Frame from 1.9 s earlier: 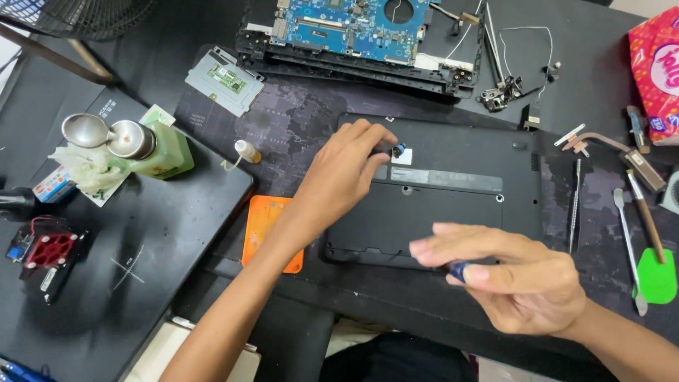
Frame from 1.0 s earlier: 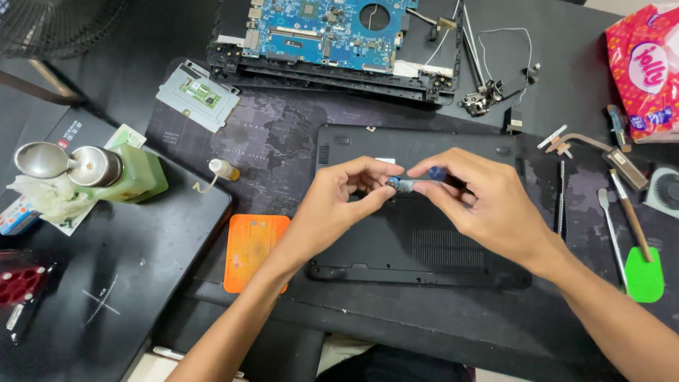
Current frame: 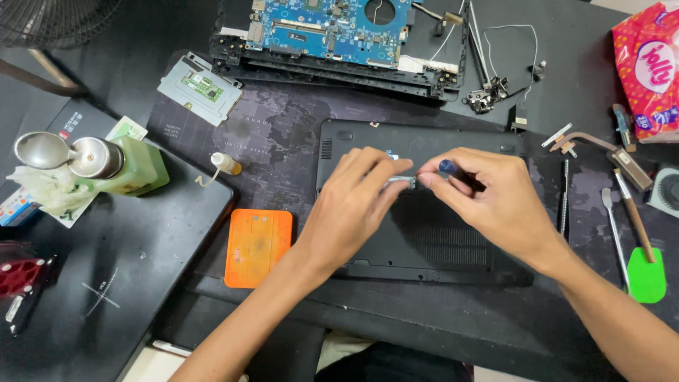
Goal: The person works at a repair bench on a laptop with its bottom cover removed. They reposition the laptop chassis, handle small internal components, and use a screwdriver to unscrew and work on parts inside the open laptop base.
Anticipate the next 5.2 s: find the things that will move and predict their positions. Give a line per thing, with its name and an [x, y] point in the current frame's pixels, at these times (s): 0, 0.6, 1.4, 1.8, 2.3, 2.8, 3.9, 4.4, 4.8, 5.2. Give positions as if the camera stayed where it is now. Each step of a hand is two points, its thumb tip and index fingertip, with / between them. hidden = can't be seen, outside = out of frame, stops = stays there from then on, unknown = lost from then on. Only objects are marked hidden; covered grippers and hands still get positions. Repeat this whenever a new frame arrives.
black precision screwdriver with blue cap and blue tape: [458, 173] [487, 164] [549, 153] [523, 141] [321, 155] [323, 152] [322, 150] [329, 151] [436, 101] [416, 161]
small round magnet wrapped in blue tape: [411, 180] [404, 166] [404, 166] [404, 166] [404, 166] [404, 166] [404, 166] [404, 166] [404, 166] [395, 166]
left hand: [401, 185]/[403, 158] [385, 174]/[384, 164] [383, 182]/[390, 165] [374, 181]/[379, 154] [287, 130]/[316, 135] [318, 204]/[308, 159] [323, 167]/[336, 161] [330, 176]/[343, 166] [359, 173]/[366, 140] [382, 186]/[381, 163]
right hand: [426, 181]/[426, 173] [476, 178]/[454, 150] [615, 155]/[620, 138] [567, 135]/[568, 130] [342, 149]/[357, 120] [322, 164]/[362, 115] [330, 154]/[360, 116] [335, 167]/[363, 120] [433, 104]/[433, 63] [405, 176]/[395, 155]

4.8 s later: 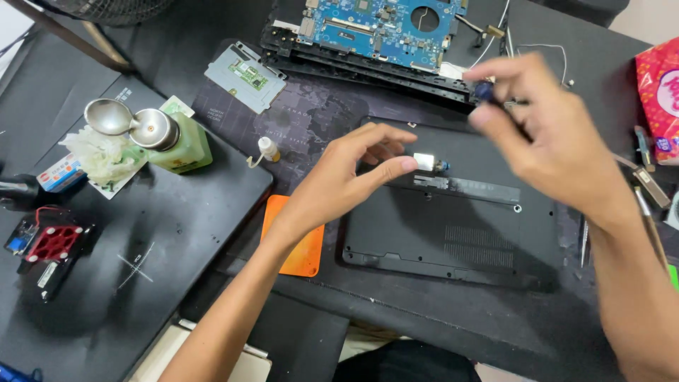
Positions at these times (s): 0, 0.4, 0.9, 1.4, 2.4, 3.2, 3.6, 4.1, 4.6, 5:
black precision screwdriver with blue cap and blue tape: [494, 104] [458, 162] [472, 160] [466, 159] [474, 155] [509, 142] [585, 158] [574, 157] [594, 164] [573, 223]
small round magnet wrapped in blue tape: [442, 166] [436, 166] [427, 167] [418, 168] [408, 169] [416, 180] stops
left hand: [411, 168]/[416, 138] [424, 184]/[425, 162] [424, 176]/[417, 160] [417, 178]/[412, 162] [408, 180]/[408, 163] [420, 170]/[419, 158] [414, 171]/[410, 163] [420, 173]/[419, 168] [434, 184]/[432, 176] [464, 233]/[459, 175]
right hand: [491, 106]/[496, 66] [446, 177]/[436, 155] [443, 174]/[435, 156] [442, 169]/[441, 156] [444, 162]/[442, 149] [485, 166]/[463, 135] [627, 153]/[633, 138] [609, 152]/[617, 143] [627, 158]/[653, 142] [586, 215]/[595, 196]

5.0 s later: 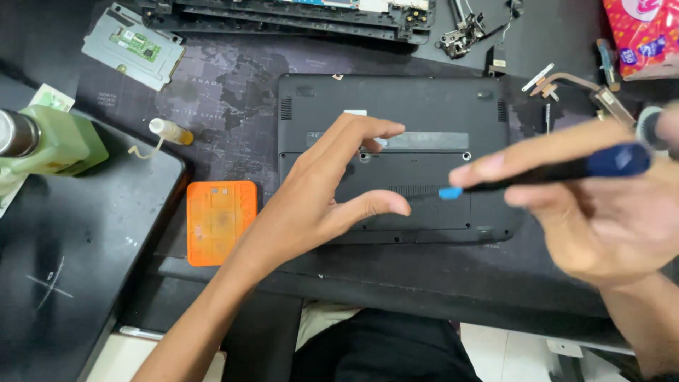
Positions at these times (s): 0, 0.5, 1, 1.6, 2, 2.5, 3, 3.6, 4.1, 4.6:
black precision screwdriver with blue cap and blue tape: [520, 178] [477, 245] [459, 257] [474, 259] [464, 261] [605, 121] [605, 130] [547, 142] [538, 141] [548, 135]
left hand: [404, 204]/[393, 136] [395, 220]/[408, 184] [423, 334]/[426, 224] [361, 142]/[354, 119] [358, 130]/[362, 114] [381, 110]/[376, 106] [388, 103]/[385, 95] [434, 127]/[436, 119] [435, 126]/[437, 121] [442, 125]/[441, 122]
right hand: [535, 166]/[541, 142] [474, 261]/[464, 244] [490, 270]/[493, 243] [489, 285]/[517, 257] [500, 283]/[482, 260] [647, 118]/outside [647, 124]/[662, 113] [591, 139]/[595, 135] [580, 137]/[589, 131] [592, 132]/[600, 128]

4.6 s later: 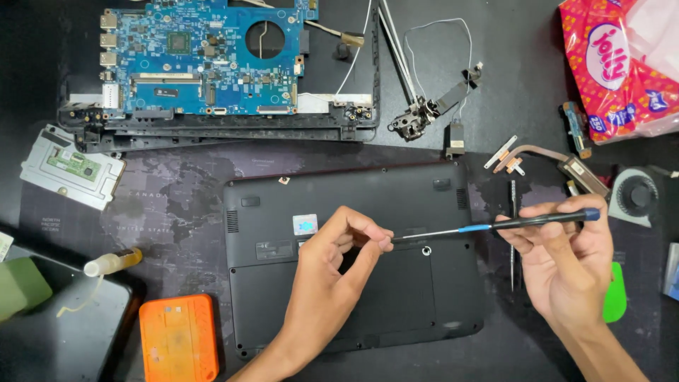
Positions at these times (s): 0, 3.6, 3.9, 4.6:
black precision screwdriver with blue cap and blue tape: [507, 224] hidden [555, 237] [491, 252]

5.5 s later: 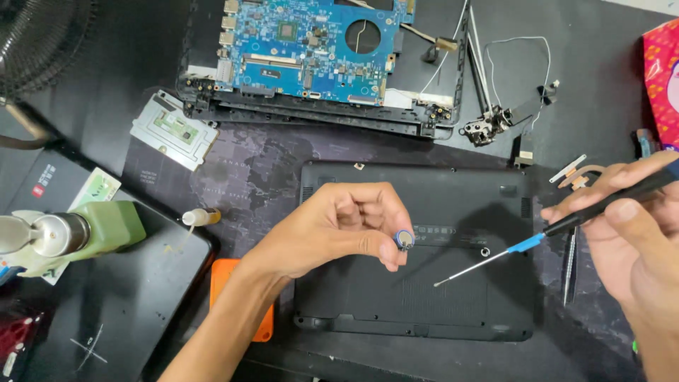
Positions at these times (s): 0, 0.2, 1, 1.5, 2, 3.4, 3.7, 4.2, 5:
black precision screwdriver with blue cap and blue tape: [568, 223] [590, 231] [546, 286] [517, 277] [482, 201] [577, 212] [599, 211] [569, 200] [336, 346]
small round magnet wrapped in blue tape: [404, 239] [407, 240] [433, 270] [420, 243] hidden hidden hidden hidden [379, 187]
left hand: [396, 253]/[400, 235] [398, 252]/[404, 237] [427, 297]/[420, 263] [421, 262]/[413, 244] [417, 242]/[408, 219] [396, 201]/[403, 199] [395, 197]/[403, 198] [392, 200]/[399, 179] [326, 129]/[354, 140]
right hand: [616, 205]/[623, 198] [628, 207]/[619, 204] [489, 279]/[488, 260] [465, 252]/[471, 238] [444, 219]/[443, 215] [677, 234]/[629, 229] outside/[636, 211] [652, 258]/[608, 207] [328, 350]/[314, 326]

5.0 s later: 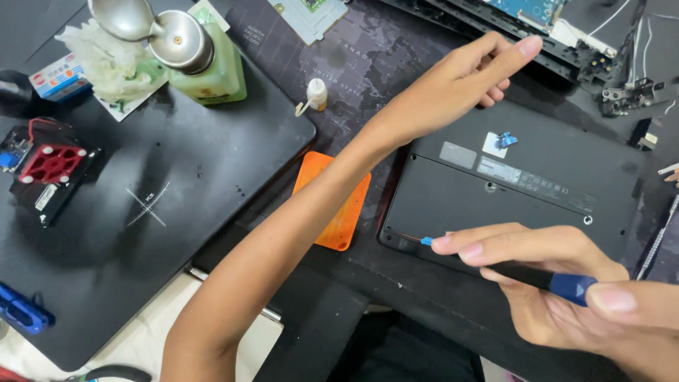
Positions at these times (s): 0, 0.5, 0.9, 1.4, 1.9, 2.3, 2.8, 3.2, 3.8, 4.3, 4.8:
black precision screwdriver with blue cap and blue tape: [507, 270] [464, 262] [470, 277] [504, 262] [607, 254] outside outside outside outside outside outside
left hand: [535, 46]/[517, 79] [525, 48]/[511, 76] [527, 45]/[509, 78] [528, 48]/[509, 81] [531, 54]/[514, 85] [560, 77]/[546, 93] [575, 119]/[558, 108] [571, 118]/[555, 108] [518, 148]/[554, 131] [506, 152]/[546, 135] [511, 153]/[548, 135]
right hand: [482, 274]/[489, 244] [458, 270]/[496, 231] [491, 327]/[508, 287] [520, 261]/[512, 237] outside/[665, 291] outside outside outside outside outside outside

